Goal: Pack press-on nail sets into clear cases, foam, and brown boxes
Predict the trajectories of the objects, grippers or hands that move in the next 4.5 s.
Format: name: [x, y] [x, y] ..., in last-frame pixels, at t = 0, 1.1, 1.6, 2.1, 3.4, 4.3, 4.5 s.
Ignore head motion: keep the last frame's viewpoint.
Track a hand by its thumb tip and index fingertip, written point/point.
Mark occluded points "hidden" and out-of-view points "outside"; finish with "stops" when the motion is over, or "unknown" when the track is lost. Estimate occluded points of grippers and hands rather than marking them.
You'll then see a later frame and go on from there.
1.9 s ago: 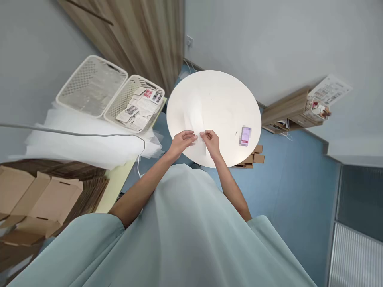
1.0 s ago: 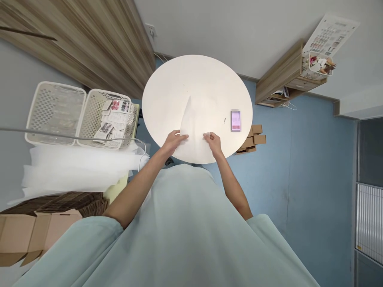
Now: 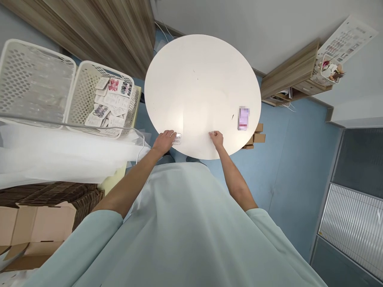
white foam sheet: [196, 128] [204, 129] [193, 127] stops
clear press-on nail case: [176, 137] [194, 139] [193, 139] [192, 138] hidden hidden hidden
left hand: [172, 144]/[179, 134] [191, 145]/[194, 134] [186, 136]/[187, 136] [186, 139]/[186, 139] [195, 147]/[195, 138] [186, 148]/[194, 140] [188, 147]/[194, 138]
right hand: [210, 132]/[211, 134] [210, 145]/[209, 146] [190, 145]/[189, 146] [191, 144]/[191, 145] [196, 139]/[197, 139] [202, 145]/[196, 138] [201, 145]/[196, 138]

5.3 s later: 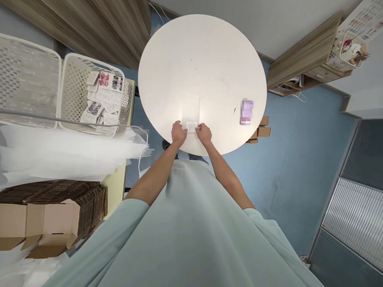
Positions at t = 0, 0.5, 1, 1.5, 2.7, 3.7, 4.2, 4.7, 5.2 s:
white foam sheet: [191, 120] [191, 118] [191, 128] [192, 124] [191, 134] [190, 128] [183, 130] [170, 129] [165, 128]
left hand: [185, 129]/[180, 120] [188, 130]/[192, 122] [191, 143]/[188, 134] [187, 131]/[185, 133] [188, 141]/[190, 136] [183, 129]/[180, 126] [177, 134]/[178, 131] [162, 133]/[165, 127] [175, 137]/[177, 132]
right hand: [197, 128]/[197, 127] [193, 133]/[191, 126] [192, 142]/[193, 136] [196, 129]/[197, 129] [193, 141]/[192, 136] [195, 130]/[196, 127] [188, 134]/[188, 133] [178, 132]/[177, 131] [192, 137]/[191, 136]

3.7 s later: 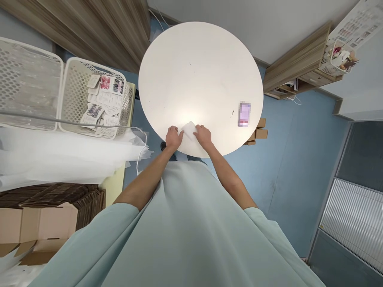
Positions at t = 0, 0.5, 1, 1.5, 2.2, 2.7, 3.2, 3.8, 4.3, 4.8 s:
white foam sheet: [189, 130] [183, 132] [170, 131] [166, 130] stops
brown cardboard mailer box: [35, 228] [35, 228] [35, 228] [35, 228] [35, 228] [35, 228] [35, 228] [35, 228] [18, 230] outside
left hand: [183, 131]/[179, 129] [177, 136]/[178, 133] [162, 135]/[165, 129] [174, 139]/[177, 133] [174, 150]/[174, 144] [128, 168]/[127, 159] [76, 210]/[70, 205] [71, 213]/[82, 205] [60, 223]/[73, 210] outside
right hand: [194, 132]/[195, 129] [187, 136]/[187, 135] [177, 134]/[177, 133] [192, 139]/[190, 138] [192, 145]/[191, 145] [162, 159]/[163, 158] [88, 200]/[91, 197] [71, 217]/[74, 216] [81, 218]/[80, 216] outside

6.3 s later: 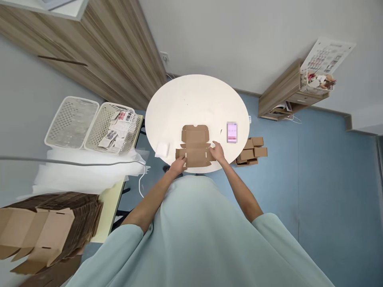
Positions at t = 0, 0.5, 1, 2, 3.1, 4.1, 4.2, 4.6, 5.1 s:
left hand: [185, 168]/[189, 159] [186, 169]/[189, 161] [187, 164]/[188, 158] [186, 159]/[184, 158] [189, 163]/[188, 147] [190, 163]/[188, 148] [190, 163]/[188, 148] [191, 163]/[189, 148] [176, 156]/[172, 151]
right hand: [210, 147]/[212, 142] [199, 150]/[203, 138] [198, 164]/[201, 143] [198, 166]/[200, 146] [198, 163]/[200, 146] [206, 156]/[207, 157] [207, 156]/[207, 158] [208, 156]/[207, 157] [211, 155]/[214, 158]

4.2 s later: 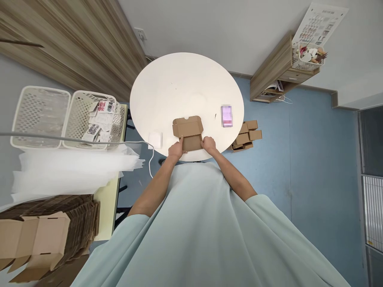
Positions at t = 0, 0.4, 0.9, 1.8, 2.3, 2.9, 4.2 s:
white foam sheet: [156, 140] [156, 140] [156, 140] [159, 139] [176, 145] [194, 143] [193, 142]
left hand: [186, 151]/[182, 136] [187, 151]/[183, 136] [171, 145]/[166, 141] [161, 142]/[152, 139] [174, 146]/[170, 146] [191, 145]/[189, 144] [181, 133]/[168, 125]
right hand: [203, 142]/[203, 144] [204, 142]/[203, 143] [207, 141]/[210, 144] [203, 142]/[204, 146] [189, 144]/[192, 142] [200, 144]/[200, 143] [201, 124]/[203, 118]

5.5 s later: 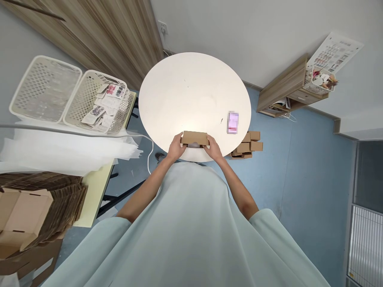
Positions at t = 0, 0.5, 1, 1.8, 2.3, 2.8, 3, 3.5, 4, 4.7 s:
brown cardboard mailer box: [195, 140] [195, 139] [195, 144] [195, 143] [195, 142] [197, 145] [198, 143] [196, 144] [195, 143] [198, 153]
left hand: [185, 145]/[184, 132] [182, 146]/[185, 139] [185, 155]/[187, 150] [182, 152]/[185, 147] [184, 151]/[186, 145] [185, 143]/[184, 141] [185, 142]/[184, 141] [185, 145]/[184, 142] [183, 146]/[183, 145] [188, 161]/[187, 157]
right hand: [205, 145]/[206, 133] [208, 147]/[207, 141] [206, 156]/[205, 152] [206, 153]/[204, 150] [205, 152]/[203, 148] [209, 143]/[208, 147] [210, 143]/[208, 141] [208, 144]/[207, 143] [207, 143]/[207, 143] [207, 160]/[208, 157]

